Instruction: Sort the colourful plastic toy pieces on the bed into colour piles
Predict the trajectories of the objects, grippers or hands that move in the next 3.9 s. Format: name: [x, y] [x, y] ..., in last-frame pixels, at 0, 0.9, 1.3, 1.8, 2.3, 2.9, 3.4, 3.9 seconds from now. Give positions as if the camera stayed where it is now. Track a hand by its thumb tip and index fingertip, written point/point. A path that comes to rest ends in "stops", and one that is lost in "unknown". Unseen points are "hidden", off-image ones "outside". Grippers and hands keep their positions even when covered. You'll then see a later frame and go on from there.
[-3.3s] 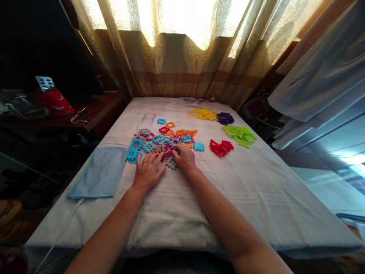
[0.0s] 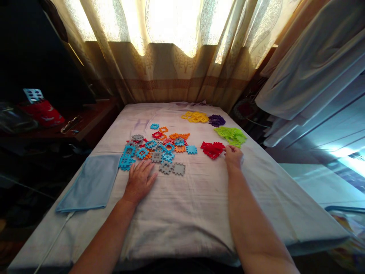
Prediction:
red toy tile: hidden hidden [167, 140] [169, 140] [167, 142] [203, 138] hidden hidden
left hand: [155, 173]/[154, 165] [149, 161]/[150, 162] [158, 153]/[155, 145] [143, 148]/[149, 153] [143, 149]/[149, 154] [144, 149]/[149, 154] [140, 150]/[145, 154] [139, 152]/[137, 148]
right hand: [225, 146]/[224, 145] [217, 146]/[215, 146] [183, 141]/[180, 141] [167, 141]/[167, 140] [168, 141]/[165, 138] [204, 134]/[202, 133] [201, 129]/[200, 128] [163, 135]/[164, 133]

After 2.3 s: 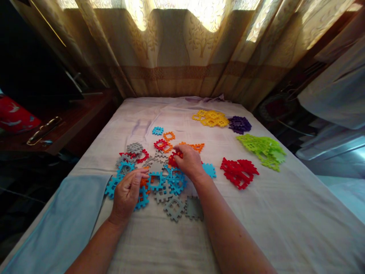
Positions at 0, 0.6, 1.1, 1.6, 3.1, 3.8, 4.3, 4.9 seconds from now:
red toy tile: [175, 159] [226, 155] hidden hidden hidden hidden hidden hidden
red square frame tile: [160, 145] [160, 145] [160, 145] [160, 145] [232, 163] hidden hidden hidden
red open frame tile: [141, 156] [141, 156] [141, 156] [141, 156] [141, 156] [141, 156] [143, 154] [202, 159]
left hand: [139, 175]/[148, 178] [140, 175]/[148, 179] [134, 179]/[143, 181] [135, 173]/[134, 165] [134, 173]/[135, 167] [134, 173]/[137, 173] stops
right hand: [175, 156]/[171, 150] [226, 148]/[222, 144] [223, 141]/[220, 139] [169, 147]/[170, 143] [233, 161]/[235, 153] [155, 160]/[154, 158] [146, 155]/[145, 156] [204, 160]/[203, 161]

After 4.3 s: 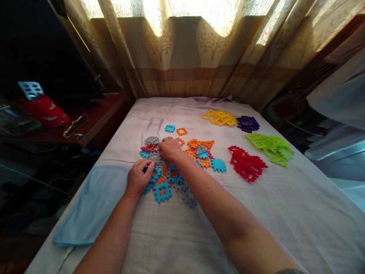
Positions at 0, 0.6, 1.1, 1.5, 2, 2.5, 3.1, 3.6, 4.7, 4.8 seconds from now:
red open frame tile: [159, 148] [214, 153] [248, 159] hidden hidden hidden hidden hidden hidden hidden
red notched toy tile: [148, 148] [148, 148] [148, 148] [158, 149] [157, 146] [226, 162] hidden hidden hidden hidden
left hand: [153, 163]/[154, 165] [154, 163]/[154, 164] [151, 163]/[151, 162] [145, 153]/[146, 148] [148, 147]/[148, 145] [205, 159]/[204, 158] [227, 178]/[225, 165] [205, 178]/[207, 175] [202, 190]/[203, 179] [202, 190]/[203, 180]
right hand: [162, 149]/[160, 150] [217, 153]/[215, 155] [257, 156]/[256, 156] [260, 146]/[256, 145] [259, 146]/[253, 145] [266, 143]/[260, 143] [267, 141]/[259, 141] [215, 154]/[210, 151] [213, 157]/[214, 153] [221, 154]/[220, 149]

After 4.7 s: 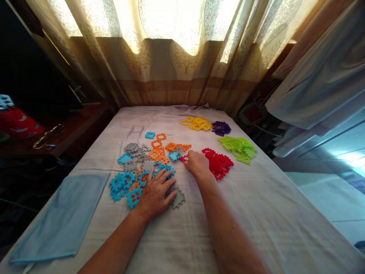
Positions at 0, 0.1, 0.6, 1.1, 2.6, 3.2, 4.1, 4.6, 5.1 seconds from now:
pile of red tiles: [218, 163] [218, 163] [210, 158] [206, 148] [206, 142] stops
solid grey square tile: [177, 198] [177, 198] [177, 198] [177, 198] [172, 185] [180, 182] [202, 181] stops
grey perforated tile: [163, 200] [163, 200] [163, 200] [163, 200] [163, 200] [163, 200] [162, 197] [174, 191] [203, 177]
left hand: [175, 192]/[177, 182] [174, 192]/[176, 183] [174, 190]/[176, 183] [173, 191]/[176, 184] [149, 203]/[140, 181] [141, 194]/[138, 180] [138, 193]/[137, 181] stops
right hand: [187, 161]/[189, 157] [193, 158]/[193, 153] [205, 161]/[218, 148] [194, 151]/[205, 142] [173, 191]/[173, 178] [180, 183]/[183, 174] [166, 197]/[167, 187] [177, 188]/[179, 182] [206, 177]/[210, 172]

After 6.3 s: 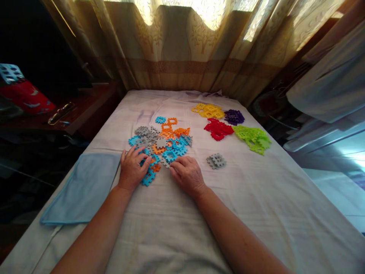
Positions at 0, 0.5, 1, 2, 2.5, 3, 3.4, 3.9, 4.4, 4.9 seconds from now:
grey four-hole tile: [165, 161] [167, 166] [167, 170] [185, 163] [215, 154] [214, 157] [214, 157] [214, 157] hidden hidden
solid grey toy tile: [161, 142] [161, 142] [161, 142] [161, 142] [161, 142] [161, 142] [160, 143] [211, 141] [217, 153] [217, 153]
left hand: [150, 158]/[149, 160] [152, 159]/[152, 161] [139, 154]/[142, 147] [145, 155]/[147, 150] [134, 151]/[136, 146] [136, 150]/[137, 145] [136, 149]/[138, 145] [138, 150]/[138, 145] [142, 152]/[143, 146] [144, 153]/[149, 147]
right hand: [170, 168]/[171, 167] [168, 173]/[171, 172] [172, 170]/[170, 174] [180, 168]/[180, 156] [211, 154]/[216, 149] [170, 150]/[169, 142] [160, 148]/[162, 143] [212, 145]/[213, 142] [222, 151]/[222, 149] [164, 152]/[162, 146]

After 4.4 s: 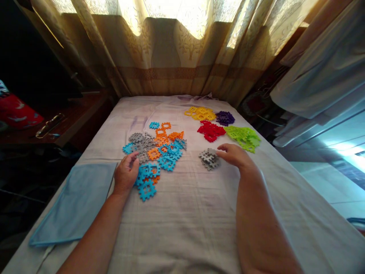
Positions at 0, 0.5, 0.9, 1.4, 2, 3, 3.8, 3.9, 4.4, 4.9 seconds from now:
grey lattice tile: [144, 156] [144, 156] [144, 154] [176, 147] [211, 154] [210, 155] hidden hidden hidden hidden
grey toy tile: hidden hidden hidden [147, 145] [147, 145] [151, 148] [213, 153] stops
left hand: [137, 160]/[138, 153] [140, 160]/[144, 154] [136, 160]/[139, 151] [139, 161]/[142, 153] [138, 160]/[141, 152] [138, 160]/[141, 152] [132, 158]/[133, 153] [131, 156]/[132, 151] [138, 140]/[130, 135] [142, 138]/[131, 135]
right hand: [216, 153]/[216, 151] [159, 158]/[157, 152] [150, 158]/[150, 151] [177, 151]/[176, 143] [212, 153]/[214, 147] [151, 156]/[151, 147] [217, 158]/[217, 149] [219, 153]/[219, 148] [235, 146]/[232, 147] [234, 147]/[230, 147]

